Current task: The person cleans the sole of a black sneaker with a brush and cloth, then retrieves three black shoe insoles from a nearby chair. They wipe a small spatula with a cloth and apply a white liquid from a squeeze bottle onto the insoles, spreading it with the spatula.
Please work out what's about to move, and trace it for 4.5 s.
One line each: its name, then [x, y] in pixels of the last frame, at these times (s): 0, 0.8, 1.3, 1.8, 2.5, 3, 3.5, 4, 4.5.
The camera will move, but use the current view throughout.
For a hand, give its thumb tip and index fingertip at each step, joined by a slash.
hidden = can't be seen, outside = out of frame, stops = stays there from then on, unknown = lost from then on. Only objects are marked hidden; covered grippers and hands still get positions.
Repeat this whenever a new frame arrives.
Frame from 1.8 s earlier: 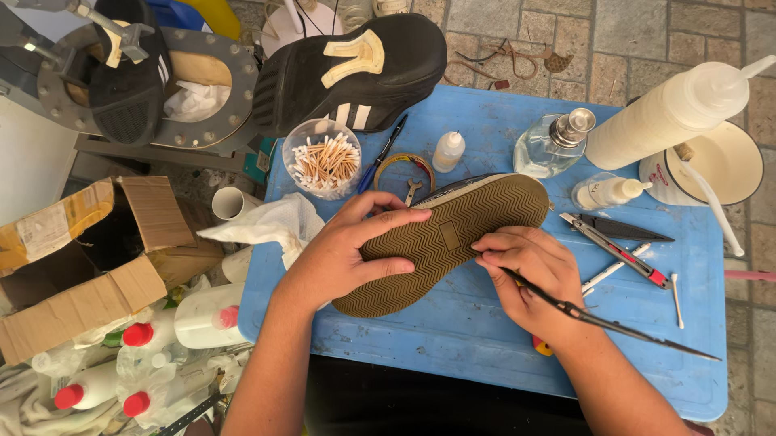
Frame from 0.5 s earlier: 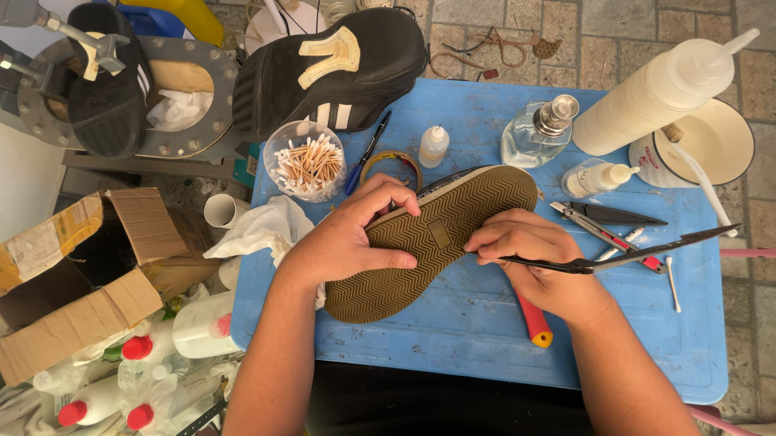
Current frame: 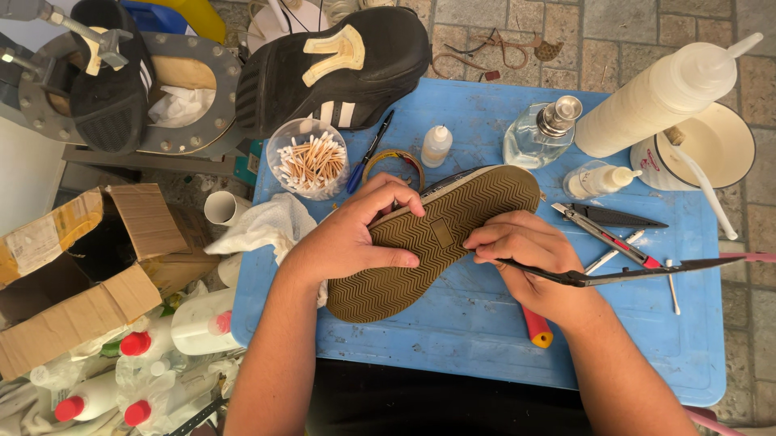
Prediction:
sneaker with brown herringbone sole: [434, 241] [434, 241] [433, 241] [433, 239] [432, 241] [474, 200] [448, 238] [426, 242] [426, 242]
thin black double-ended blade tool: [600, 279] [600, 265] [608, 252] [607, 268] [591, 261] [584, 270] [630, 251] [632, 257] [595, 267]
crumpled white cloth: [269, 229] [269, 229] [269, 229] [269, 229] [295, 251] [423, 254] [386, 259] [247, 278] [251, 306]
left hand: [417, 268]/[420, 217] [418, 269]/[421, 215] [420, 268]/[423, 216] [421, 264]/[421, 215] [302, 261]/[280, 254] [414, 265]/[416, 230] [410, 273]/[423, 245] [237, 288]/[255, 275] [253, 294]/[239, 286]
right hand: [486, 258]/[484, 256] [486, 255]/[485, 253] [496, 252]/[498, 253] [492, 255]/[495, 253] [505, 251]/[499, 239] [495, 267]/[493, 253] [543, 258]/[533, 257] [607, 236]/[580, 240] [575, 255]/[555, 276]

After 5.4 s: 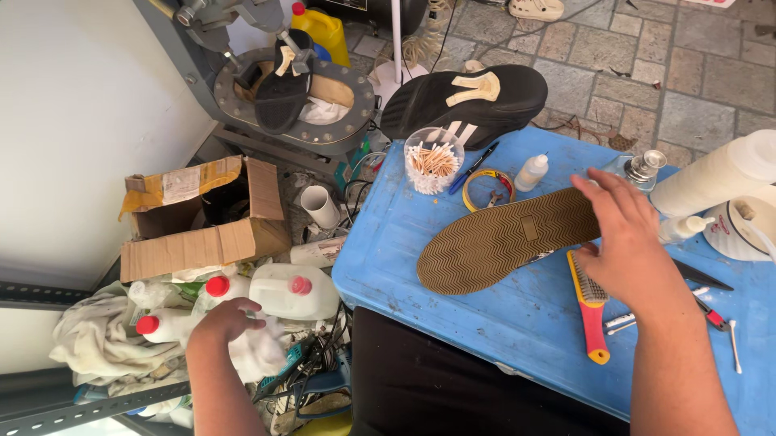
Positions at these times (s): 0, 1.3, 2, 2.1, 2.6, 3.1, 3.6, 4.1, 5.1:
crumpled white cloth: [257, 351] hidden hidden hidden [312, 238] hidden hidden hidden hidden
black sneaker with white stripes: [467, 102] [481, 110] [470, 125] [467, 125] [487, 121] [477, 118] [473, 124] [468, 119] [459, 122]
left hand: [278, 322]/[267, 302] [493, 114]/[518, 43] [455, 99]/[442, 56] [444, 101]/[427, 66] [456, 91]/[442, 48] [449, 94]/[437, 51] [451, 76]/[441, 45] [461, 93]/[430, 36] [431, 160]/[414, 131]
right hand: [579, 255]/[574, 180] [532, 81]/[542, 58] [552, 81]/[545, 74] [554, 82]/[546, 74] [566, 80]/[570, 68] [566, 77]/[567, 65] [561, 87]/[562, 70] [536, 82]/[556, 54] [566, 239]/[546, 168]

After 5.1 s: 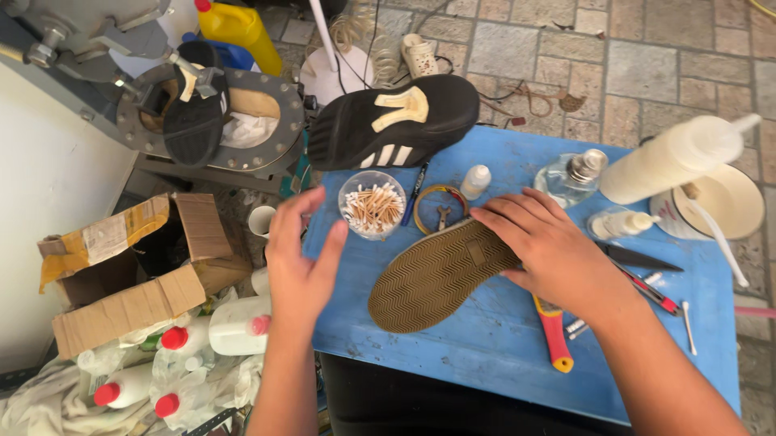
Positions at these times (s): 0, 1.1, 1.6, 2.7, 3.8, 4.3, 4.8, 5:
sneaker with brown herringbone sole: [455, 264] outside outside outside stops
black two-piece sole pad with white strips: hidden outside outside outside outside [547, 343] [430, 310] [423, 307]
black two-piece sole pad with white strips: hidden outside outside outside outside outside outside [604, 403]
left hand: [344, 224]/[319, 193] outside/[748, 420] outside/[721, 425] [692, 426]/[672, 426] outside [573, 373]/[610, 357] [440, 331]/[458, 308] [426, 329]/[445, 306]
right hand: [506, 279]/[473, 210] outside outside outside outside outside outside outside

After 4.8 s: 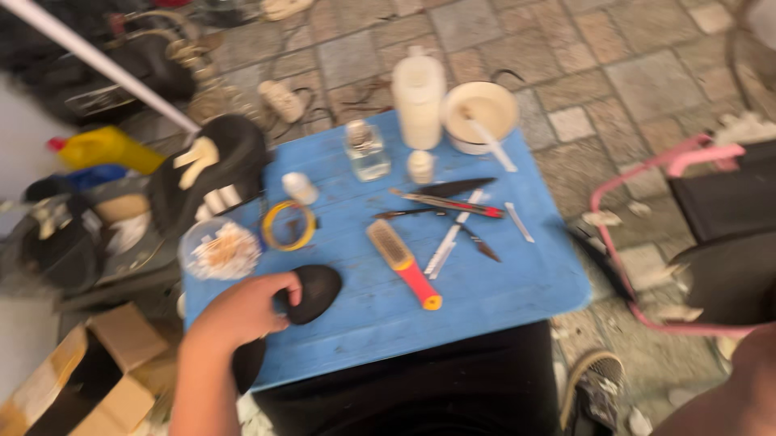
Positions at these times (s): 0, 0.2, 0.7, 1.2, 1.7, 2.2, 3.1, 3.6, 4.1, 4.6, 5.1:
black two-piece sole pad with white strips: [285, 315] [274, 315] [247, 311] [275, 307] [331, 279] [275, 307] [256, 319] [264, 312] stops
black two-piece sole pad with white strips: [673, 276] [454, 318] [364, 274] [364, 274] [374, 271] [381, 265] stops
red and yellow scrub brush: [404, 264] [404, 264] [397, 254] [413, 247] stops
pink and black folding chair: [727, 206] [727, 206] [727, 206] [727, 206] outside [687, 236] hidden hidden hidden hidden hidden
left hand: [284, 328]/[290, 303] [267, 333]/[272, 307] [330, 343]/[290, 293] [377, 326]/[346, 283] [413, 318]/[381, 273] [349, 301]/[329, 274] [221, 382]/[183, 330] [212, 358]/[172, 317] [105, 340]/[92, 331] [156, 298]/[90, 301] [148, 300]/[91, 304]
right hand: [670, 290]/[718, 262] [462, 278]/[467, 242] [368, 271]/[358, 232] [432, 262]/[437, 226] outside [744, 286]/[729, 264] [385, 370]/[370, 365] [333, 404]/[313, 409] [230, 396]/[200, 406] [262, 368]/[246, 374] [259, 358]/[242, 366]

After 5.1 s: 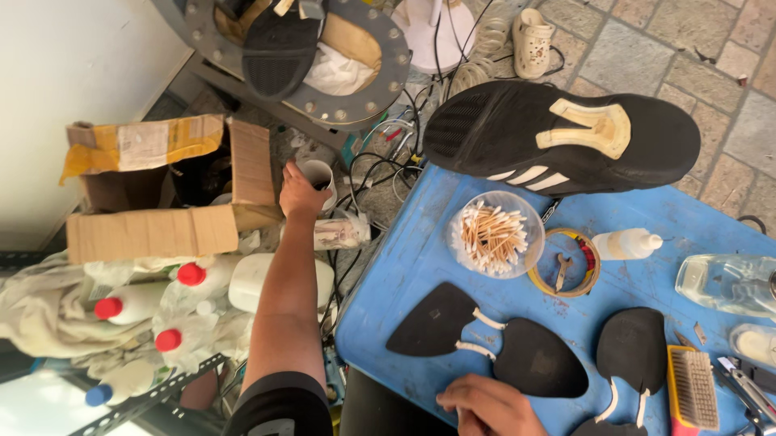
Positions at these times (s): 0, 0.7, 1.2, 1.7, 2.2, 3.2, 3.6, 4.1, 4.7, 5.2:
white paper cup: [315, 183] [276, 389] outside outside outside [347, 427] [260, 361] [262, 218] [323, 180] [326, 193]
small black spatula brush: hidden [268, 423] [268, 423] hidden hidden outside [287, 433] [305, 242] [321, 217] [323, 217]
left hand: [341, 186]/[290, 142] outside/[184, 425] outside outside outside outside outside/[169, 425] [261, 257]/[200, 205] [342, 180]/[299, 145] [330, 181]/[303, 148]
right hand: [463, 402]/[448, 400] outside outside outside outside outside outside [310, 269]/[314, 262] [337, 239]/[346, 239] [342, 242]/[351, 243]

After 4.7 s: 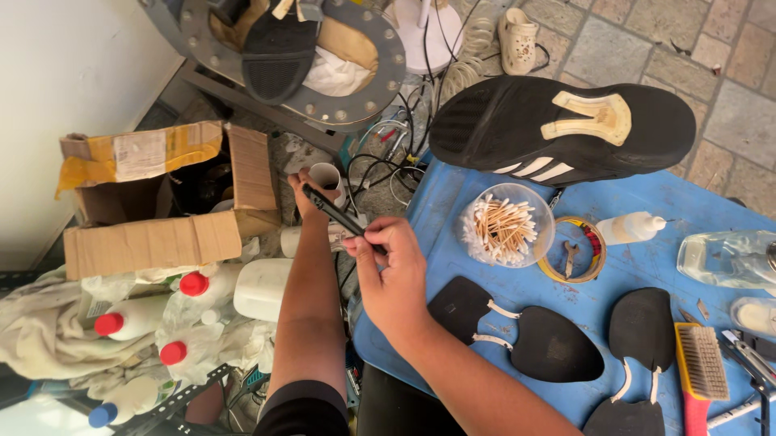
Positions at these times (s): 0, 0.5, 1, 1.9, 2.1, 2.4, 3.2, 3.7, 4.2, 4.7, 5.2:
small black spatula brush: [339, 216] [340, 215] [382, 199] [379, 196] [356, 231] [468, 361] outside outside outside outside outside
small folded white tissue: hidden hidden hidden [309, 139] [293, 213] [409, 362] outside outside outside outside outside
left hand: [350, 180]/[305, 147] [336, 182]/[308, 150] [327, 108]/[331, 98] [287, 126]/[264, 106] [270, 215]/[273, 203] [385, 362]/[392, 333] outside outside outside outside outside
right hand: [359, 235]/[368, 235] [364, 238]/[372, 239] [396, 229]/[410, 224] [406, 234]/[408, 218] [399, 273]/[393, 260] [521, 408]/[505, 383] outside outside outside outside outside

